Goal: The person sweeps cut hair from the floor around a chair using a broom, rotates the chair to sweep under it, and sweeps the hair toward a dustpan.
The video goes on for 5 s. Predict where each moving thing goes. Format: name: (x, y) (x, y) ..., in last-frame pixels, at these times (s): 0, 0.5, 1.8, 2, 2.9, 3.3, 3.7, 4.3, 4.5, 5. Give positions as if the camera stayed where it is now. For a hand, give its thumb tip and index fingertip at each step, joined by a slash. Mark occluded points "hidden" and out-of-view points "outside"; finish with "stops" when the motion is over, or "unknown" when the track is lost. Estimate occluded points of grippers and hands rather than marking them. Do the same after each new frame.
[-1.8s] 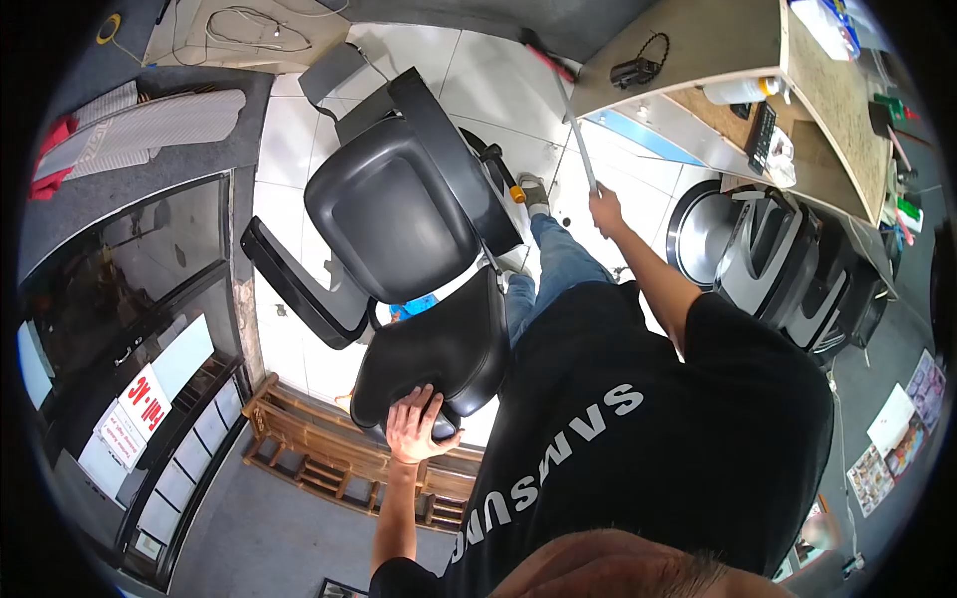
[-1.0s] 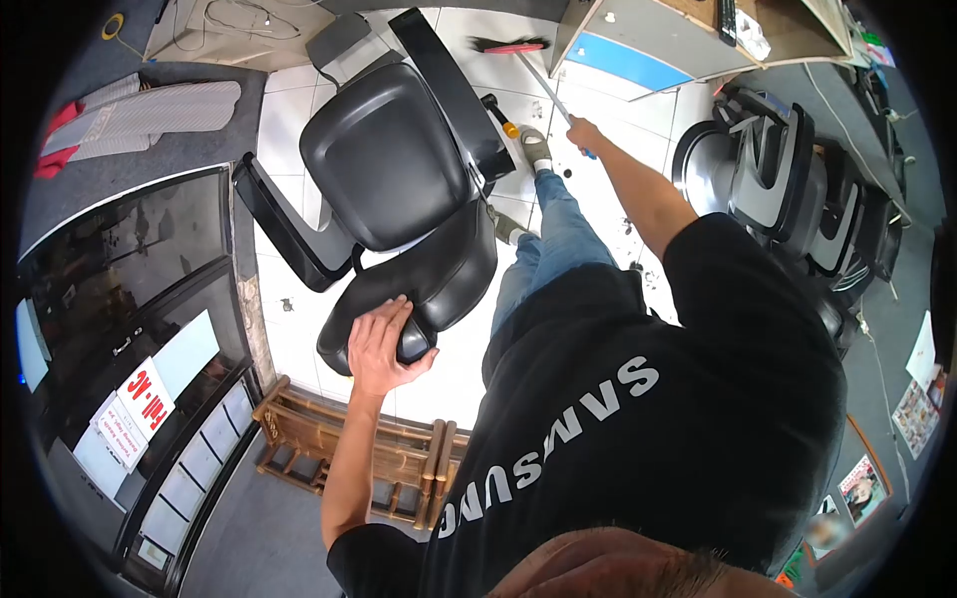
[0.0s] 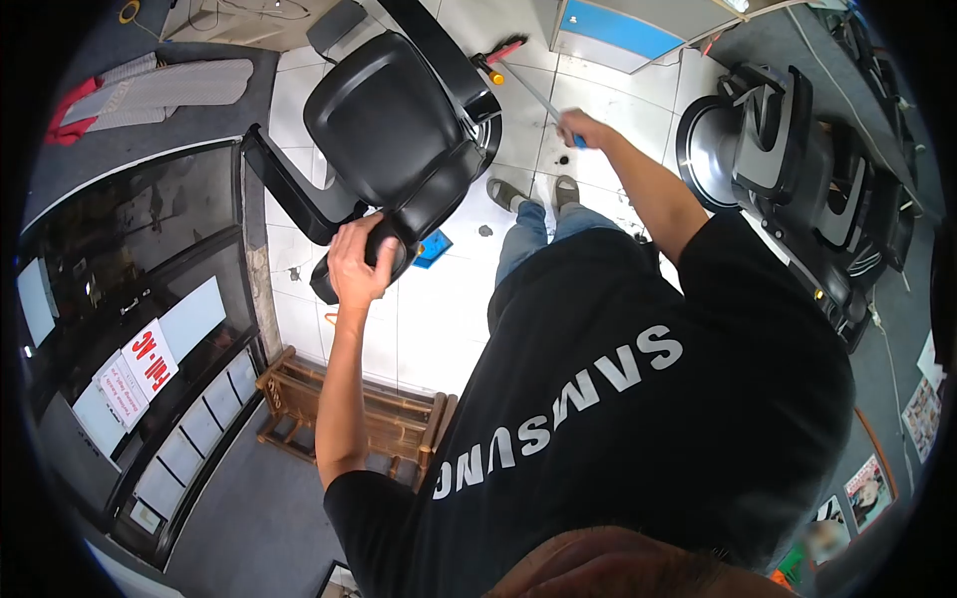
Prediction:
red broom with gray handle: (532, 93) (596, 173) (508, 212) (558, 191) (568, 157) (635, 187) (576, 128) (635, 180) (597, 126) (591, 94)
left hand: (390, 237)/(378, 219) (351, 218)/(354, 225) (351, 219)/(355, 224) (350, 219)/(355, 224) (352, 219)/(356, 226) (351, 219)/(355, 226) (349, 221)/(342, 221) (151, 497)/(54, 388) unknown
right hand: (560, 130)/(561, 131) (646, 220)/(637, 205) (560, 221)/(547, 216) (603, 216)/(588, 207) (611, 186)/(602, 180) (665, 222)/(660, 215) (625, 165)/(620, 159) (679, 247)/(683, 240) (644, 194)/(644, 184) (622, 142)/(618, 130)

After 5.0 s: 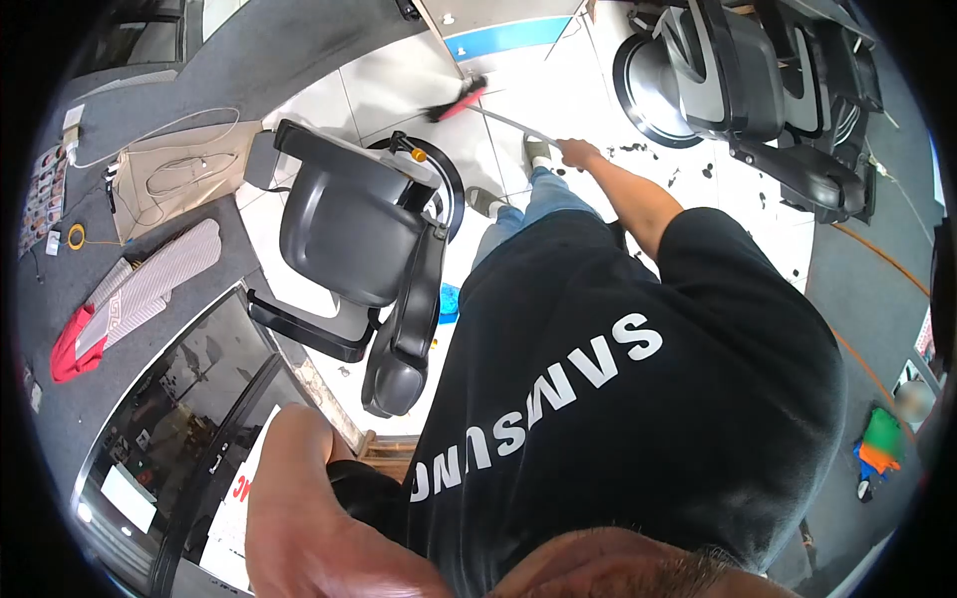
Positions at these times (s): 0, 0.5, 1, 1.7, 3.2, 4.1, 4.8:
red broom with gray handle: (513, 124) (536, 102) (557, 98) (598, 136) (586, 100) (645, 131) (625, 33)
black barber chair: (356, 248) (356, 248) (356, 248) (356, 248) (355, 231) (356, 228) (352, 221)
right hand: (562, 156)/(553, 144) (592, 142)/(580, 130) (609, 141)/(600, 130) (648, 183)/(637, 164) (648, 152)/(634, 134) (671, 193)/(670, 180) (637, 68)/(635, 66)

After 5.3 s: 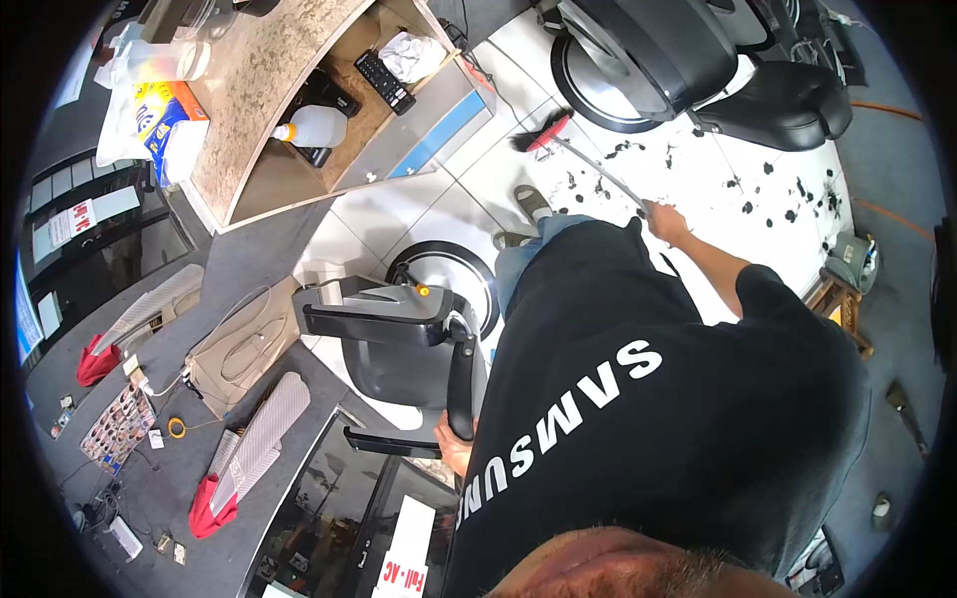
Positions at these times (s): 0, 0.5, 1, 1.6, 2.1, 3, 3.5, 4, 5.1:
red broom with gray handle: (594, 166) (565, 108) (574, 149) (530, 193) (510, 175) (510, 185) (542, 171) (555, 166) (529, 91)
right hand: (649, 215)/(643, 197) (613, 151)/(607, 136) (632, 205)/(626, 189) (604, 210)/(595, 202) (573, 184)/(566, 178) (585, 190)/(576, 181) (612, 184)/(601, 175) (623, 189)/(616, 179) (552, 132)/(555, 125)

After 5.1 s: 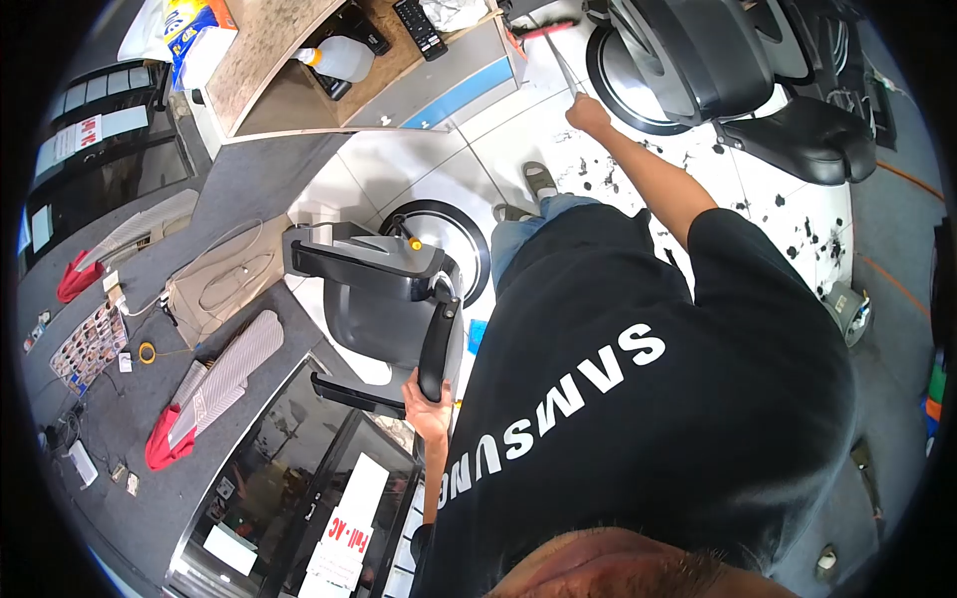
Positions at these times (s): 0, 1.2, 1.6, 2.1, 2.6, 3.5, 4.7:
red broom with gray handle: (562, 66) (600, 137) (566, 134) (541, 160) (536, 167) (445, 224) (376, 176)
black barber chair: (381, 317) (377, 313) (370, 311) (359, 320) (361, 348) (351, 399) (340, 337)
left hand: (446, 382)/(418, 372) (444, 382)/(416, 371) (440, 382)/(413, 370) (436, 382)/(409, 371) (438, 386)/(409, 376) (434, 432)/(400, 419) (434, 417)/(397, 397)
right hand: (577, 110)/(580, 104) (646, 181)/(640, 170) (618, 178)/(612, 166) (629, 194)/(638, 190) (608, 192)/(620, 187) (521, 242)/(536, 241) (405, 193)/(406, 191)

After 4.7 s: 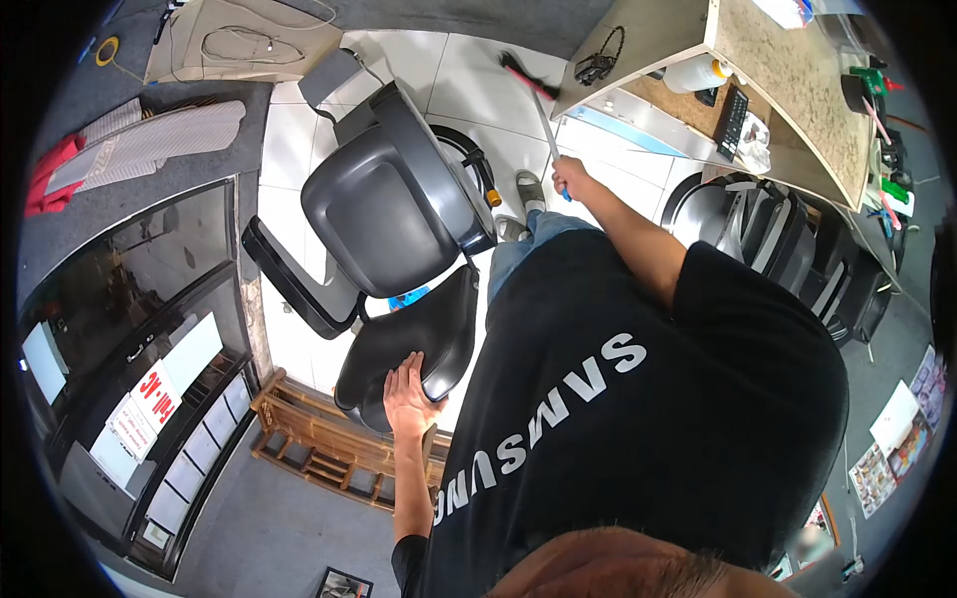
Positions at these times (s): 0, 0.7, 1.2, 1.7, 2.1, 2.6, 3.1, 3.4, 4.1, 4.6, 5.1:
red broom with gray handle: (546, 126) (541, 137) (560, 168) (503, 85) (548, 118) (561, 190) (527, 153) (572, 248) (555, 272) (619, 294) (645, 285)
black barber chair: (386, 236) (381, 239) (377, 243) (383, 237) (374, 240) (380, 241) (395, 268) (385, 298) (393, 319) (420, 300) (474, 285)
left hand: (443, 395)/(421, 355) (441, 396)/(419, 356) (440, 396)/(417, 354) (441, 396)/(420, 353) (440, 396)/(419, 353) (441, 393)/(421, 354) (444, 392)/(425, 360) (445, 396)/(424, 367) (462, 397)/(442, 360) (471, 381)/(462, 347) (485, 378)/(479, 349)
right hand: (554, 167)/(554, 164) (561, 178)/(557, 178) (604, 212)/(601, 203) (548, 124)/(547, 119) (586, 165)/(582, 152) (603, 237)/(600, 219) (565, 205)/(561, 186) (605, 312)/(604, 290) (590, 332)/(586, 309) (632, 363)/(635, 347) (648, 343)/(652, 323)

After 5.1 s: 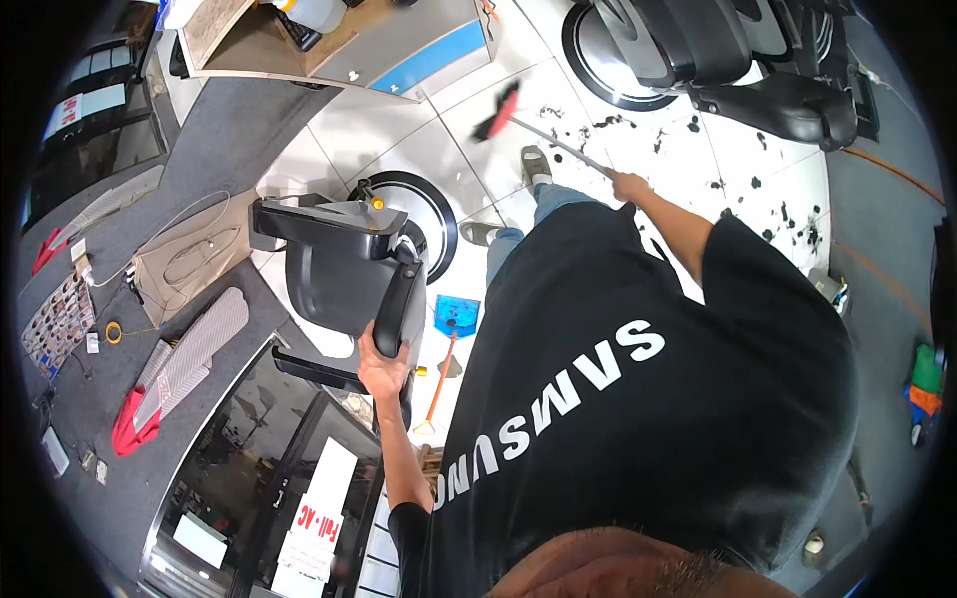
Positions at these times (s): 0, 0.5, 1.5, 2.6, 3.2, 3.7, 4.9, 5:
red broom with gray handle: (558, 144) (542, 111) (556, 12) outside outside (598, 42) (588, 48) (584, 48)
black barber chair: (347, 281) (372, 245) (319, 156) stops
left hand: (405, 343)/(374, 323) (408, 341)/(377, 319) (396, 298)/(376, 284) (425, 151)/(418, 151) (434, 144)/(428, 146) (441, 146)/(436, 147) (431, 151)/(427, 153) (426, 150)/(423, 151)
right hand: (616, 189)/(604, 168) (607, 151)/(591, 133) (596, 69)/(594, 55) (600, 5)/(599, 9) (548, 25)/(552, 21) (641, 97)/(638, 82) (633, 121)/(633, 112) (626, 114)/(627, 108)

